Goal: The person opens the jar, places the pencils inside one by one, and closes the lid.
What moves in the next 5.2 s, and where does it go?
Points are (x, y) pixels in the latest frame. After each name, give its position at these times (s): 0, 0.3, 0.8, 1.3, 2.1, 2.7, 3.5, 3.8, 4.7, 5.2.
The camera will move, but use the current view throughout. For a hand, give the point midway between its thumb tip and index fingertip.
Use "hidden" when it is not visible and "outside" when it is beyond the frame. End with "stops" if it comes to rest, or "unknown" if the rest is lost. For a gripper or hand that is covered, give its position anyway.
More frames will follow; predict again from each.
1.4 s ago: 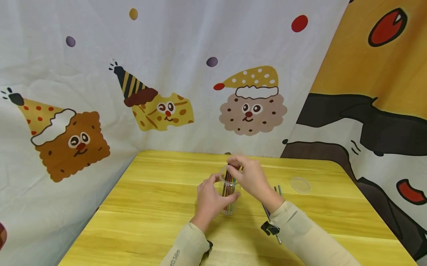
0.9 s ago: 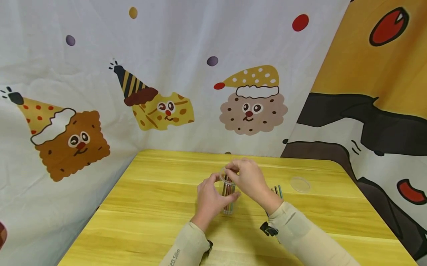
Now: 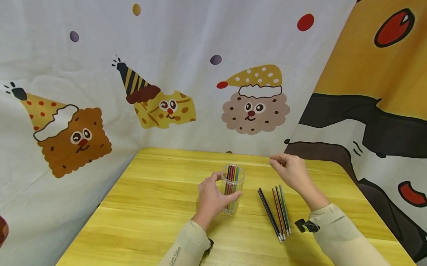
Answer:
teal pencil: (285, 209) (285, 209) (290, 211) (299, 211) (254, 143) (235, 181) (234, 189) (234, 189) hidden hidden
right hand: (271, 162) (286, 188) (288, 191) (293, 192) (267, 126) (239, 157) (235, 167) (235, 167) (279, 174) (281, 190)

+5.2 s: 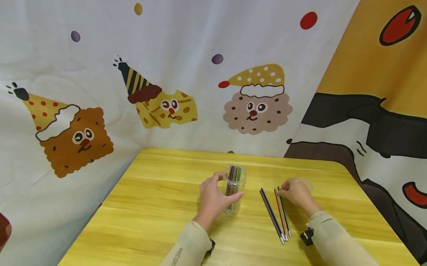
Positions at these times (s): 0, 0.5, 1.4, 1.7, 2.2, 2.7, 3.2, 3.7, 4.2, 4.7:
black pencil: (284, 211) (298, 211) (237, 178) (236, 188) (237, 188) (237, 188) (237, 188) hidden hidden hidden
right hand: (283, 191) (288, 190) (241, 153) (238, 166) (239, 167) (241, 165) (242, 166) (234, 174) (237, 170) (245, 159)

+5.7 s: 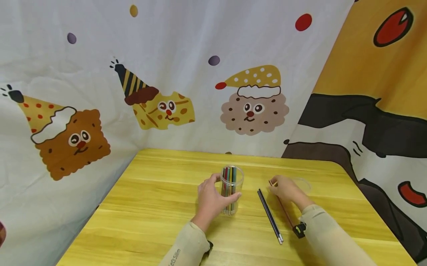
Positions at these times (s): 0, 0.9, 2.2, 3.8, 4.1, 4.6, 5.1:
red pencil: (277, 210) (234, 180) hidden hidden hidden hidden hidden
black pencil: (271, 215) (271, 215) (271, 215) (285, 206) (267, 153) (227, 176) (226, 189)

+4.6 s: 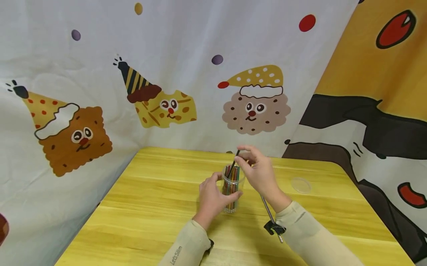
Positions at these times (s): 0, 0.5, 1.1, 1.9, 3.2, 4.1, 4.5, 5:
black pencil: (230, 174) (228, 188) (228, 188) hidden hidden hidden hidden hidden
blue-gray pencil: (270, 216) (270, 216) (270, 216) (270, 216) (231, 186) (231, 188) hidden hidden
right hand: (237, 154) (227, 172) (228, 167) (261, 199) (233, 163) (234, 168) (237, 170) (248, 164)

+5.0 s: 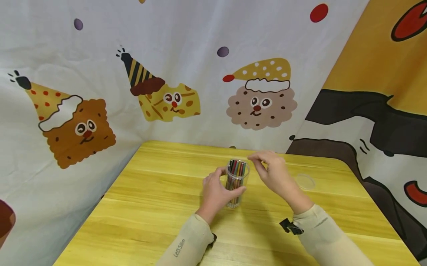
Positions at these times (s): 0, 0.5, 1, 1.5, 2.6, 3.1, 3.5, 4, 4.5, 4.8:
clear round lid: (305, 182) (305, 182) (302, 181) (249, 159) (237, 166) (239, 167) (241, 166) (240, 168) (239, 166) (235, 166)
right hand: (253, 160) (306, 177) (299, 181) (247, 158) (236, 172) (234, 171) (234, 172) (237, 166) (237, 171) (240, 174)

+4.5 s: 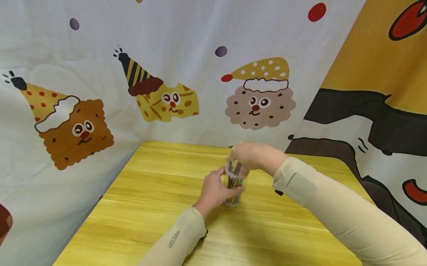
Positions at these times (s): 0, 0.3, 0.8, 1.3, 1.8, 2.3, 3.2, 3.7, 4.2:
clear plastic jar: (234, 185) (234, 185) (240, 191) (242, 192) (245, 193) (246, 195) (246, 197) (244, 200) (245, 197)
clear round lid: (237, 167) (235, 167) (243, 174) (247, 176) (249, 177) (251, 176) (251, 181) stops
left hand: (242, 181) (242, 181) (249, 188) (256, 190) (260, 188) (259, 198) (258, 198) (258, 200) (259, 191)
right hand: (236, 171) (239, 174) (242, 176) (246, 182) (249, 177) (244, 175) (243, 177) (241, 182) (243, 174)

